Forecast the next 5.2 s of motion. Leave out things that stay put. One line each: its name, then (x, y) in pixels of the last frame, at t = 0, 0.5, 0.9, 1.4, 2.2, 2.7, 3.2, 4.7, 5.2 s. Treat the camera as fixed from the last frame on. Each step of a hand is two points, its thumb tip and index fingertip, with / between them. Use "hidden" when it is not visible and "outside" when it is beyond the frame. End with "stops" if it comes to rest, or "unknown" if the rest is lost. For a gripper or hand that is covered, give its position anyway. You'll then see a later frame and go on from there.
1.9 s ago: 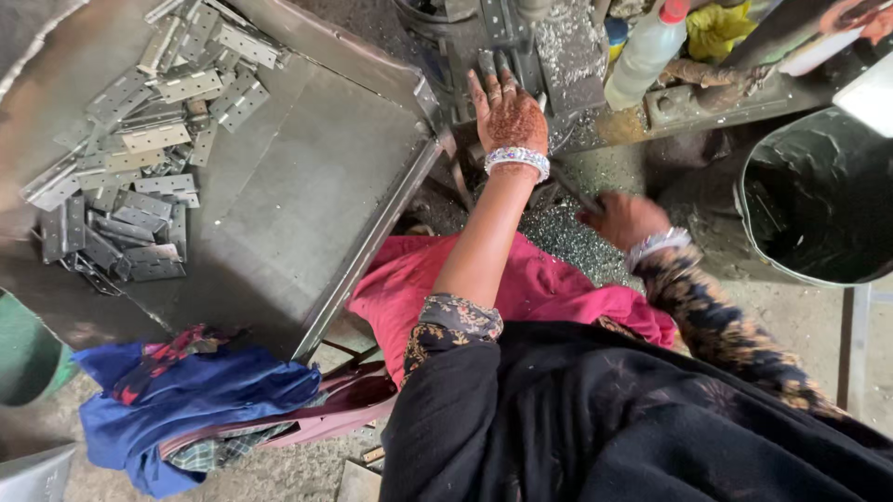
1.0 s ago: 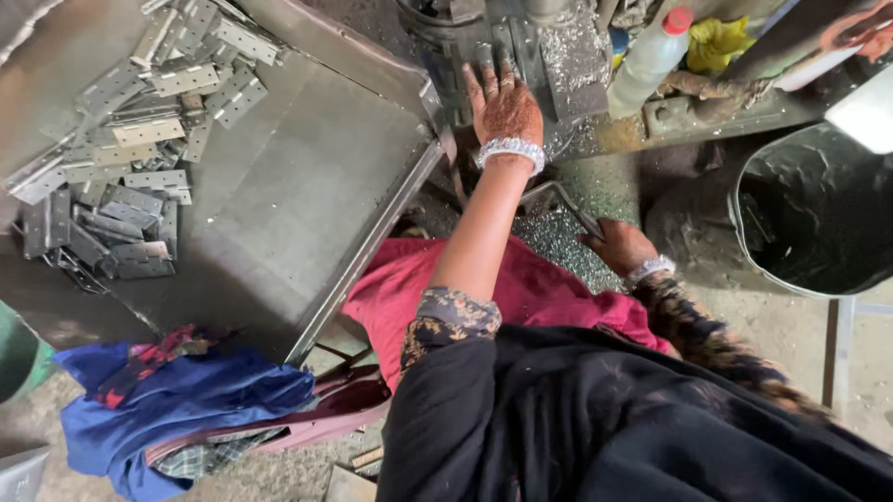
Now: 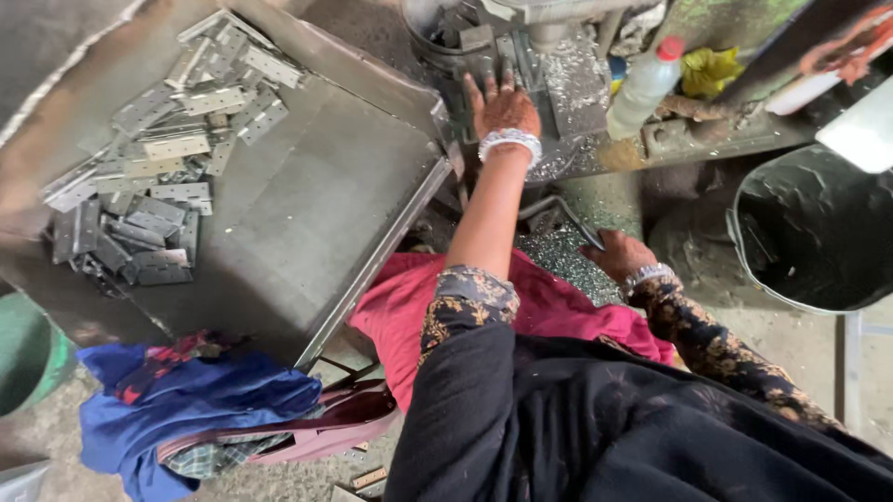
bent metal lever handle: (580, 227) (587, 166) (573, 182) (581, 230) (582, 224) (581, 228) (582, 228) (543, 163) (543, 163)
steel butt hinge: (502, 63) (558, 88) (522, 131) (515, 104) (509, 79) (504, 78) (502, 90) hidden hidden
left hand: (521, 101)/(516, 89) (543, 126)/(553, 94) (537, 156)/(524, 125) (541, 135)/(525, 123) (527, 109)/(517, 95) (523, 120)/(519, 110) (527, 120)/(523, 111) (195, 230)/(161, 243) (272, 117)/(253, 119)
right hand: (578, 251)/(598, 245) (582, 164)/(598, 147) (577, 185)/(605, 167) (581, 246)/(599, 244) (579, 237)/(602, 235) (574, 246)/(595, 244) (581, 246)/(602, 239) unknown

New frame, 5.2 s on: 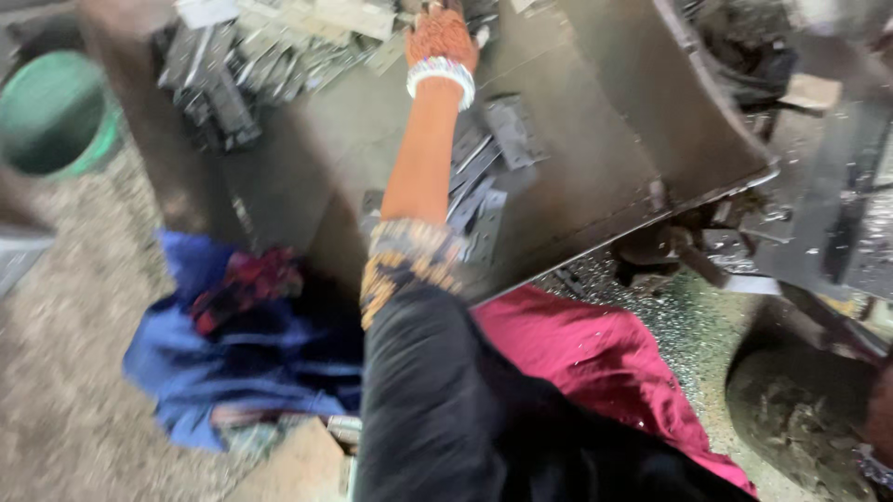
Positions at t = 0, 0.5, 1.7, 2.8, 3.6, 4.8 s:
bent metal lever handle: (830, 321) (830, 321) (830, 321) (838, 399) (798, 383) (788, 383)
steel butt hinge: hidden hidden hidden (746, 225) (810, 214) (804, 177)
left hand: (480, 41)/(454, 29) (403, 24)/(397, 2) (408, 53)/(377, 34) (740, 229)/(744, 193) (812, 264)/(785, 240) (809, 232)/(802, 210)

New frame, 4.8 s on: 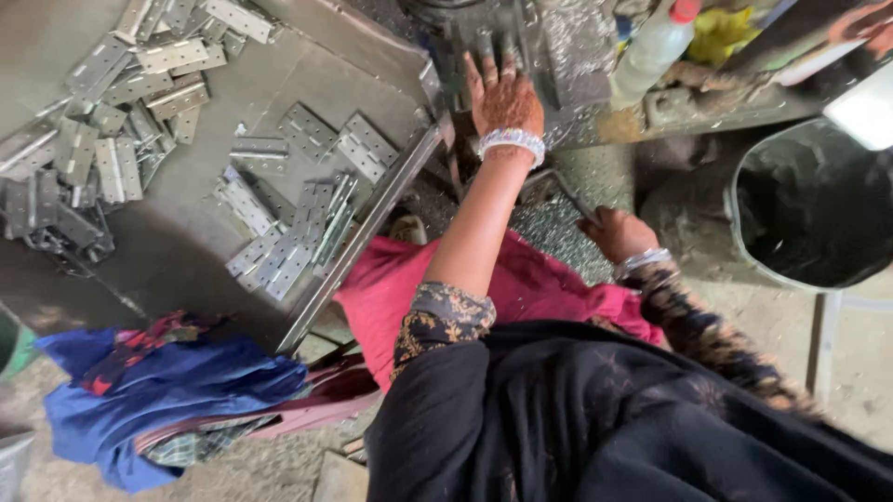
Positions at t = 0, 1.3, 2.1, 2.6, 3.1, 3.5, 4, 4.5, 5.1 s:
bent metal lever handle: (576, 201) (580, 185) (575, 204) (577, 205) (583, 204) (573, 184) (604, 201) (579, 192) (582, 186)
steel butt hinge: (500, 50) (523, 105) (509, 56) (499, 48) (491, 68) hidden hidden hidden hidden
steel butt hinge: (313, 209) (313, 209) (313, 209) (313, 209) (313, 209) (297, 213) (479, 200) (515, 89) (514, 72)
left hand: (526, 87)/(521, 74) (547, 122)/(526, 105) (536, 90)/(524, 76) (532, 81)/(521, 61) (514, 76)/(508, 47) (338, 176)/(333, 171) (475, 184)/(474, 154) (541, 120)/(527, 100) (537, 100)/(526, 88)
right hand: (577, 218)/(602, 221) (573, 210)/(607, 201) (578, 220)/(604, 220) (572, 220)/(596, 221) (580, 226)/(604, 219) (577, 188)/(592, 170) (503, 203)/(501, 177) (583, 215)/(605, 203) (581, 210)/(608, 209)

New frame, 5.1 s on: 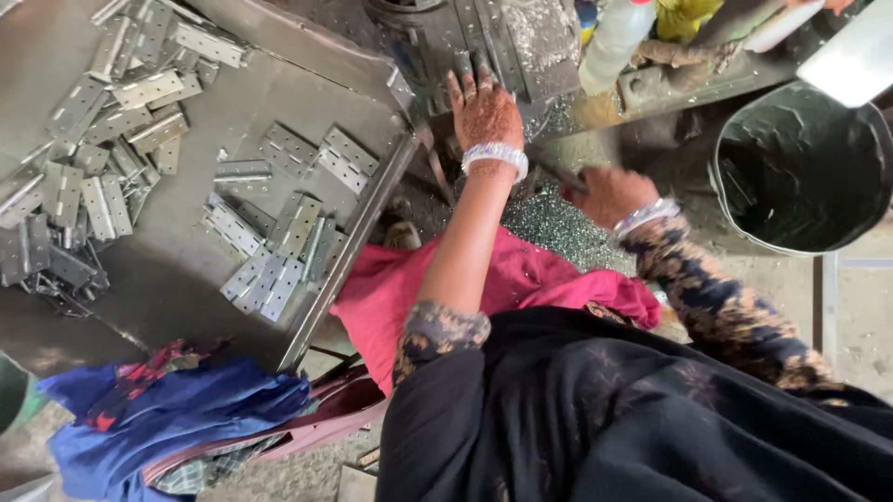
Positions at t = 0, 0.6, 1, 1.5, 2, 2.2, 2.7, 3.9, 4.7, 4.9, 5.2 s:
bent metal lever handle: (562, 174) (563, 193) (561, 192) (562, 166) (557, 162) (551, 154) (558, 170) (558, 184) (544, 156) (553, 161) (561, 163)
steel butt hinge: (481, 70) (471, 47) (471, 37) (498, 106) (483, 95) (481, 81) (478, 61) hidden hidden hidden hidden
steel butt hinge: (346, 160) (346, 160) (346, 160) (346, 160) (346, 160) (346, 160) (346, 160) (346, 160) (355, 183) (404, 146) (504, 89)
left hand: (507, 94)/(496, 84) (494, 78)/(487, 59) (488, 59)/(482, 47) (502, 125)/(507, 100) (518, 124)/(497, 99) (518, 103)/(491, 85) (501, 86)/(492, 82) (459, 109)/(449, 83) (355, 189)/(352, 179) (405, 166)/(408, 145) (530, 127)/(514, 100)
right hand: (565, 198)/(591, 195) (559, 200)/(584, 201) (561, 204)/(582, 203) (555, 191)/(583, 169) (549, 190)/(583, 170) (554, 181)/(582, 161) (562, 202)/(593, 199) (565, 197)/(585, 180) (559, 154)/(578, 132) (558, 156)/(583, 133) (555, 169)/(590, 151)

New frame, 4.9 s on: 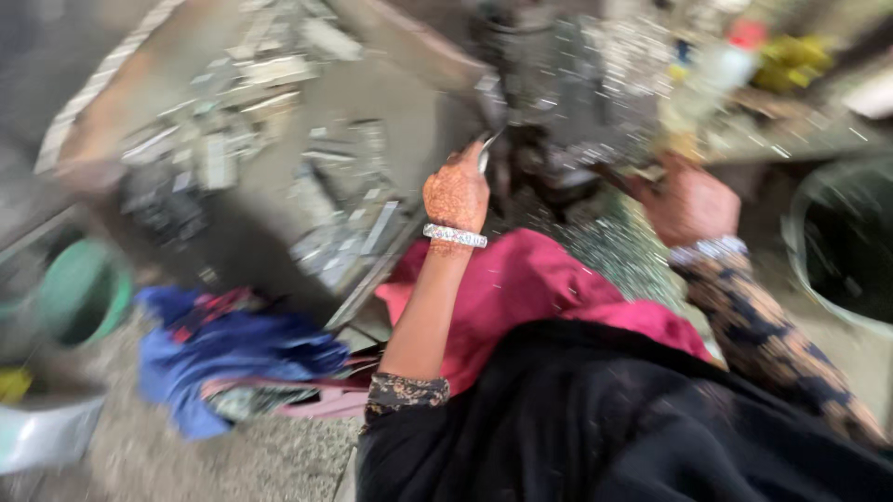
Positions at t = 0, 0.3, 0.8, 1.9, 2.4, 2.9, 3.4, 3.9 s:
bent metal lever handle: (622, 181) (628, 186) (622, 216) (622, 213) (623, 188) (618, 187) (626, 212) (622, 210)
steel butt hinge: (481, 148) (587, 110) (566, 91) (554, 56) (570, 133) (565, 112) (570, 88) (566, 86)
left hand: (479, 166)/(486, 147) (605, 148)/(594, 121) (592, 113)/(576, 95) (574, 88)/(572, 71) (584, 145)/(590, 122) (591, 135)/(577, 118) (591, 120)/(576, 116) (588, 114)/(576, 101)
right hand: (628, 178)/(657, 161) (622, 191)/(661, 180) (620, 237)/(643, 238) (626, 232)/(647, 231) (619, 199)/(650, 192) (613, 212)/(652, 202) (624, 232)/(650, 231) (624, 229)/(648, 230)

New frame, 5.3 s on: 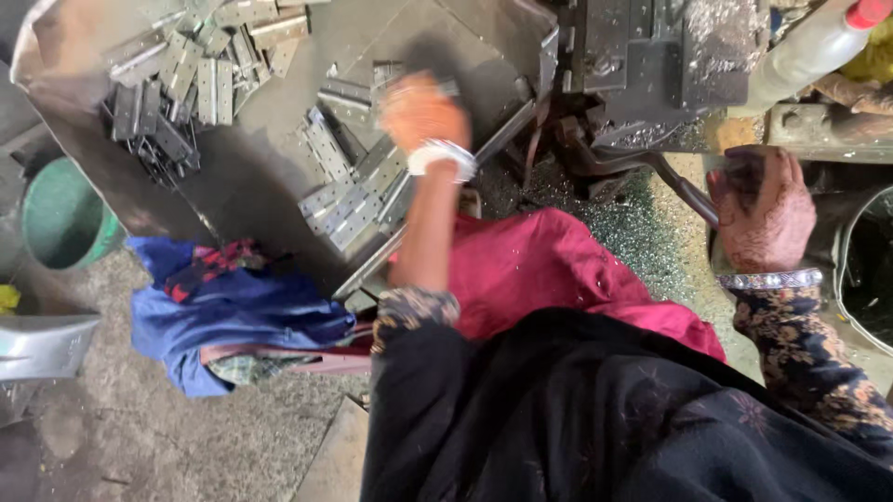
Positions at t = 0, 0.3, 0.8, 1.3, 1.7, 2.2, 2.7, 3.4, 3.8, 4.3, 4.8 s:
bent metal lever handle: (688, 191) (686, 184) (687, 191) (664, 210) (666, 208) (663, 203) (670, 182) (673, 173) (661, 209) (660, 205) (672, 188)
steel butt hinge: (389, 84) (404, 78) (656, 72) (639, 55) (640, 42) (630, 20) (638, 24) (630, 84) (629, 52) (628, 36) (628, 13)
left hand: (440, 103)/(420, 95) (408, 96)/(377, 87) (664, 123)/(664, 103) (655, 99)/(643, 82) (656, 83)/(649, 56) (644, 67)/(640, 52) (660, 71)/(653, 37) (652, 119)/(637, 106) (658, 95)/(639, 81) (647, 78)/(639, 66) (642, 65)/(636, 53)
right hand: (711, 184)/(738, 178) (702, 183)/(729, 178) (670, 207)/(707, 196) (653, 231)/(679, 239) (657, 228)/(682, 231) (660, 225)/(687, 230) (681, 198)/(712, 192) (667, 192)/(705, 187) (656, 230)/(684, 230) (664, 225)/(691, 231) (668, 222)/(695, 228)

